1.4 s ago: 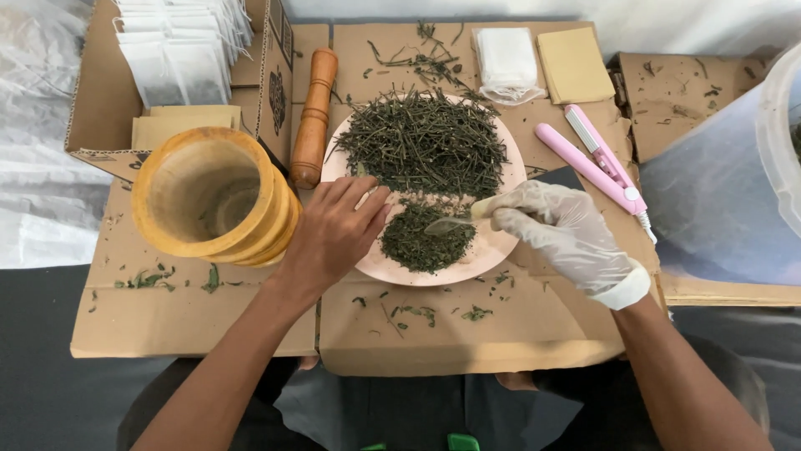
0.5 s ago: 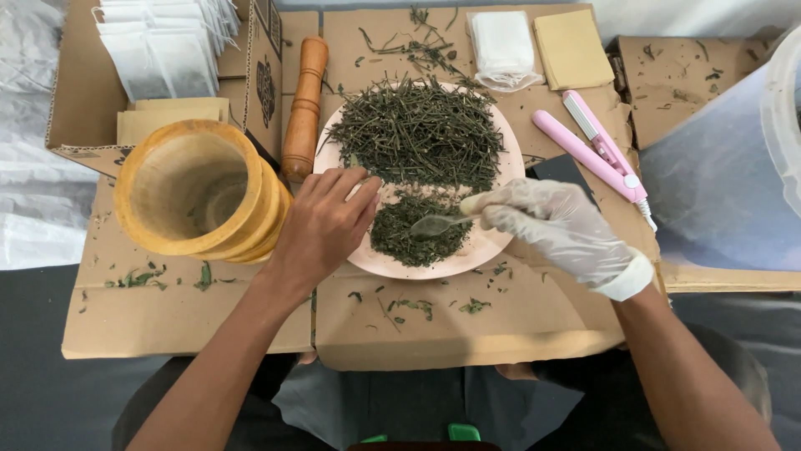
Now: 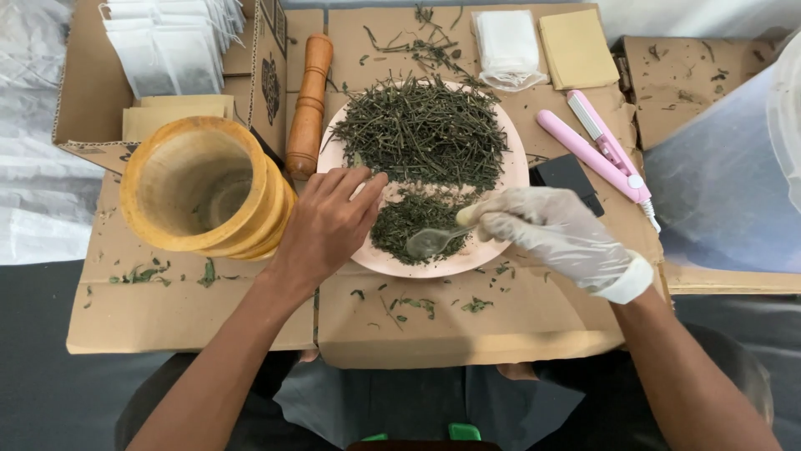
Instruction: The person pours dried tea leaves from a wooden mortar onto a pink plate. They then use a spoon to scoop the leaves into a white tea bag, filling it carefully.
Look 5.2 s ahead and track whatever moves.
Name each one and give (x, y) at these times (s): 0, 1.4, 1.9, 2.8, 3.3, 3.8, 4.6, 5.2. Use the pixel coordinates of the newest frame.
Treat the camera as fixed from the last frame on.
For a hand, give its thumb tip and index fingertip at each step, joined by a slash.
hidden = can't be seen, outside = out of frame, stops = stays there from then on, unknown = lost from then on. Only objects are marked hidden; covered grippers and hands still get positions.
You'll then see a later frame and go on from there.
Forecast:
clear plastic spoon: (446, 236) (453, 193) (474, 192) (458, 194) (445, 192) (432, 197) (473, 208) (457, 221)
right hand: (480, 221)/(468, 219) (485, 196)/(470, 186) (509, 188)/(498, 178) (489, 210)/(476, 197) (473, 210)/(462, 195) (463, 215)/(449, 200) (512, 196)/(494, 192) (492, 206)/(475, 204)

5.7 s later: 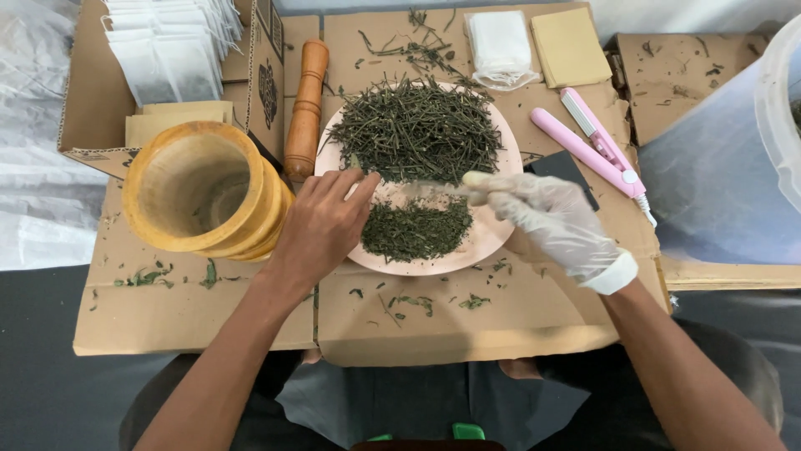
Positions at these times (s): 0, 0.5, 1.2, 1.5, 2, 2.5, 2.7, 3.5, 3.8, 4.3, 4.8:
clear plastic spoon: (444, 190) (443, 221) (455, 228) stops
white tea bag: hidden hidden hidden hidden hidden hidden (520, 37) (525, 51) (544, 98) (453, 186) (408, 220)
left hand: (363, 197)/(380, 180) (363, 199)/(378, 181) (448, 149)/(454, 137) (499, 78)/(490, 47) (504, 45)/(504, 46) (490, 40)/(484, 56) (491, 52)/(513, 40) (504, 81)/(516, 54) (507, 96)/(524, 62) (468, 184)/(456, 168) (423, 227)/(410, 206)
right hand: (475, 196)/(461, 190) (470, 248)/(457, 215) (522, 112)/(517, 100) (519, 93)/(496, 72) (525, 54)/(526, 42) (504, 68)/(510, 45) (495, 68)/(516, 17) (519, 72)/(519, 69) (568, 88)/(569, 81) (475, 159)/(479, 147) (422, 213)/(421, 198)

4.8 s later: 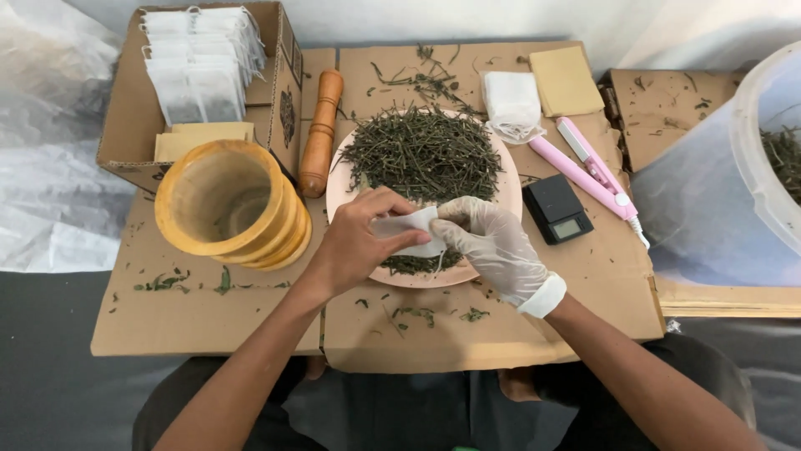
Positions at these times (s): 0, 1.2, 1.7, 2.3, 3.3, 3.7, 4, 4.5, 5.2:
white tea bag: (416, 233) (411, 218) (415, 248) (421, 259) (411, 237) (416, 239) (416, 238) (417, 221) (423, 248)
left hand: (429, 239)/(417, 220) (415, 212)/(423, 198) (436, 223)/(437, 217) (441, 236)/(444, 233) (419, 208)/(425, 227) (421, 213)/(424, 231) (422, 213)/(424, 229) (441, 238)/(431, 219) (431, 234)/(437, 233)
right hand: (428, 227)/(428, 214) (447, 219)/(429, 195) (423, 255)/(417, 192) (430, 242)/(425, 191) (456, 206)/(430, 216) (457, 211)/(433, 225) (458, 208)/(432, 222) (455, 215)/(433, 234) (460, 213)/(430, 238)

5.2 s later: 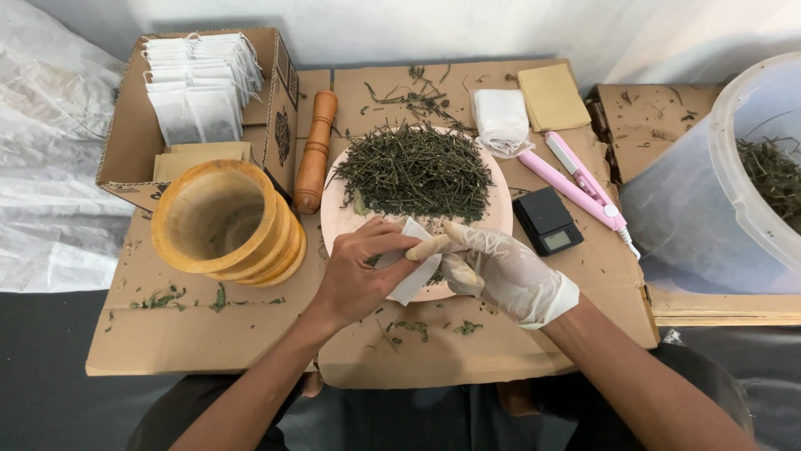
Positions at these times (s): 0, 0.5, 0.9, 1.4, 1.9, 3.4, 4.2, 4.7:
white tea bag: (414, 261) (411, 251) (413, 245) (408, 263) (416, 245) (387, 229) (404, 244) (409, 246)
left hand: (421, 247)/(427, 246) (424, 255)/(429, 254) (421, 244)/(430, 240) (427, 250)/(427, 256) (429, 258)/(431, 256) (398, 221)/(400, 220) (405, 237)/(402, 189) (403, 234)/(409, 225)
right hand: (449, 225)/(421, 250) (440, 243)/(429, 266) (439, 229)/(422, 261) (416, 294)/(400, 288) (425, 302)/(413, 289) (440, 238)/(440, 236) (434, 229)/(430, 219) (415, 253)/(416, 232)

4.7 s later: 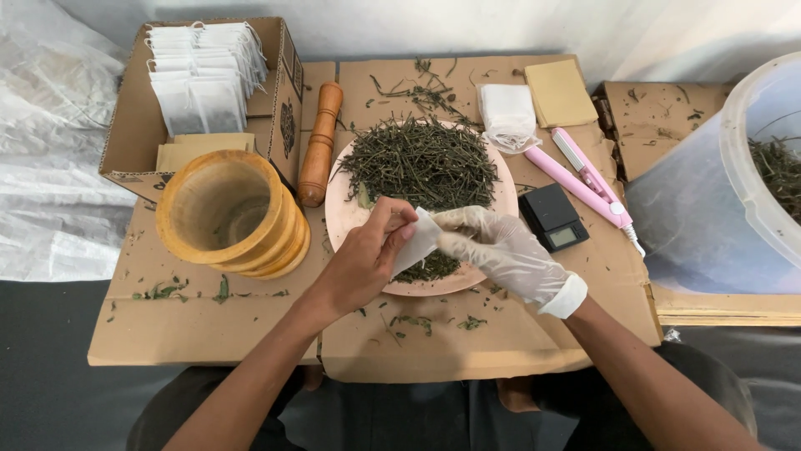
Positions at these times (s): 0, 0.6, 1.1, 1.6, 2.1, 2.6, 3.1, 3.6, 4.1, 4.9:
clear plastic spoon: hidden hidden hidden hidden hidden (444, 242) (439, 213) (478, 184) (484, 213) (475, 219)
white tea bag: (417, 241) (420, 235) (428, 248) (434, 258) (424, 244) (398, 226) (388, 225) (388, 228) (381, 225) (396, 236)
left hand: (412, 229)/(417, 220) (421, 231)/(431, 229) (429, 239)/(441, 236) (447, 272)/(458, 228) (438, 260)/(440, 222) (416, 237)/(407, 200) (407, 244)/(389, 201) (411, 240)/(394, 204) (405, 237)/(394, 200) (420, 251)/(400, 215)
right hand: (423, 248)/(424, 227) (427, 245)/(427, 228) (426, 253)/(424, 234) (429, 272)/(431, 252) (425, 255)/(416, 238) (460, 265)/(467, 249) (463, 234)/(451, 227) (503, 184)/(496, 175) (507, 170)/(496, 189) (498, 178)/(488, 196)

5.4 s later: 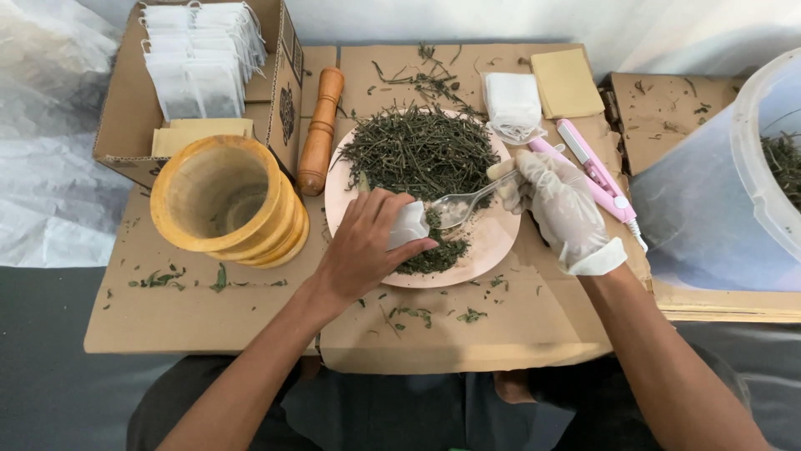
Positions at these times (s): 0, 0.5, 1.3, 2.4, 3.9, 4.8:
clear plastic spoon: (478, 195) (450, 210) (482, 187) (473, 209) (456, 219) (474, 213)
white tea bag: (407, 225) (415, 222) (396, 208) (396, 212) (424, 221) (402, 210)
left hand: (434, 244)/(413, 202) (435, 239)/(423, 204) (422, 214)/(404, 181) (419, 226)/(398, 176) (439, 236)/(431, 186) (420, 223)/(405, 177)
right hand: (516, 142)/(492, 161) (472, 186)/(456, 194) (514, 168)/(495, 173) (499, 169)/(484, 188) (482, 220)/(473, 216) (489, 179)/(477, 195)

